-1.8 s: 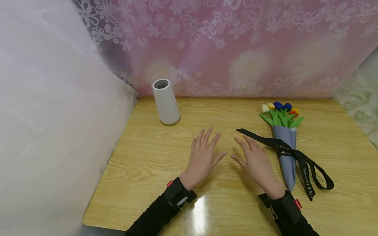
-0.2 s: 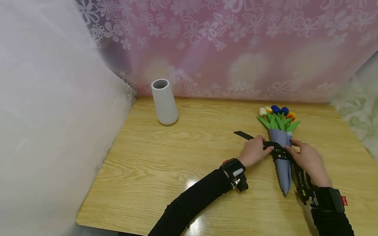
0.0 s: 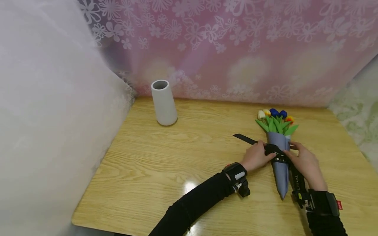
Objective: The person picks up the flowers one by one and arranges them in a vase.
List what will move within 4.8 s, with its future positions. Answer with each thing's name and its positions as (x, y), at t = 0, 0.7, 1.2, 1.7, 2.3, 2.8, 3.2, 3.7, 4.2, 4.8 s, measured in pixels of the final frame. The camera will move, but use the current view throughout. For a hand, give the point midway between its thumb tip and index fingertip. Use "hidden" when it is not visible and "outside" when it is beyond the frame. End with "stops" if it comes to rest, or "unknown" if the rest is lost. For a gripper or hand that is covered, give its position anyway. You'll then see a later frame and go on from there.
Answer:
bunch of artificial tulips: (276, 122) (277, 123) (270, 123) (260, 121) (245, 118) (231, 117) (223, 117) (219, 117) stops
blue-grey wrapping paper: (281, 161) (280, 163) (273, 164) (263, 162) (248, 160) (233, 160) (223, 161) (221, 161) (221, 155) (221, 155)
black printed ribbon: (282, 157) (280, 157) (273, 157) (262, 155) (247, 151) (232, 150) (223, 150) (219, 151) (224, 155) (224, 153)
left hand: (272, 150) (277, 152) (269, 152) (258, 150) (244, 147) (231, 147) (221, 147) (218, 147) (214, 134) (221, 145)
right hand: (288, 145) (286, 147) (278, 147) (267, 145) (253, 141) (239, 140) (229, 141) (226, 140) (237, 139) (233, 160)

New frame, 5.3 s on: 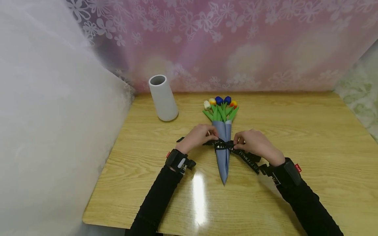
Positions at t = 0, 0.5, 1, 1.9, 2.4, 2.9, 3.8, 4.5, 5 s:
left hand: (221, 138) (213, 136) (205, 135) (198, 135) (215, 136) (211, 137) (217, 134) (193, 130) (223, 139)
right hand: (236, 147) (239, 152) (247, 150) (269, 138) (238, 146) (239, 146) (238, 141) (240, 144) (229, 141)

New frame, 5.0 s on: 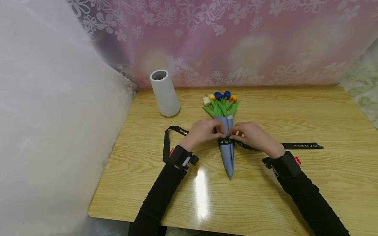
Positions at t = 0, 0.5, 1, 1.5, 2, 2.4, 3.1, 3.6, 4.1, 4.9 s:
left hand: (225, 134) (225, 140) (221, 140) (227, 136) (210, 134) (221, 127) (213, 125) (225, 129) (227, 138) (224, 147)
right hand: (231, 137) (231, 140) (234, 139) (238, 138) (244, 142) (235, 135) (241, 134) (235, 139) (240, 149) (237, 145)

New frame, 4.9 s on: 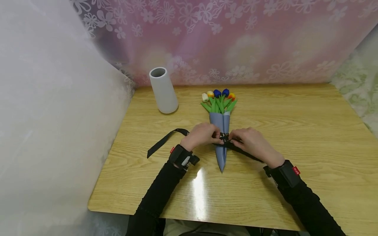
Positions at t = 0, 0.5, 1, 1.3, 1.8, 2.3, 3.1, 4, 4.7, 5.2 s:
black printed ribbon: (224, 140) (220, 133) (217, 134) (217, 135) (224, 134) (227, 136) (229, 134) (230, 132) (229, 129) (232, 126)
left hand: (222, 142) (199, 126) (182, 125) (194, 139) (163, 139) (164, 136) (231, 134) (221, 131) (204, 128) (229, 120)
right hand: (233, 140) (259, 136) (265, 132) (247, 141) (282, 123) (263, 126) (235, 131) (246, 127) (260, 118) (237, 119)

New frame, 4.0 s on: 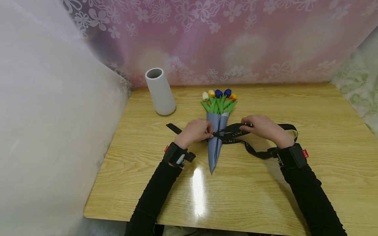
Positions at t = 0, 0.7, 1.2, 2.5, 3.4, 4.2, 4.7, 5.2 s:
black printed ribbon: (225, 134) (225, 132) (226, 129) (214, 133) (219, 126) (223, 125) (227, 117) (229, 117)
left hand: (216, 134) (199, 129) (224, 123) (209, 133) (212, 133) (223, 119) (214, 125) (222, 120)
right hand: (242, 130) (257, 122) (231, 122) (223, 132) (220, 126) (219, 129) (224, 116) (225, 122)

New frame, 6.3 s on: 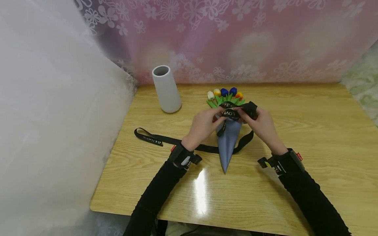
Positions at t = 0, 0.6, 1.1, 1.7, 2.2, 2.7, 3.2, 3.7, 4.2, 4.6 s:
blue-grey wrapping paper: (227, 138) (227, 138) (227, 138) (227, 138) (227, 138) (228, 135) (227, 134) (226, 132) (225, 129) (221, 128)
black printed ribbon: (232, 113) (247, 144) (243, 149) stops
left hand: (229, 117) (218, 140) (194, 145) (191, 123) (247, 117) (242, 121) (238, 119) (234, 115) (221, 108) (202, 104)
right hand: (241, 111) (298, 127) (276, 145) (294, 127) (247, 114) (244, 118) (240, 114) (239, 113) (244, 111) (235, 114)

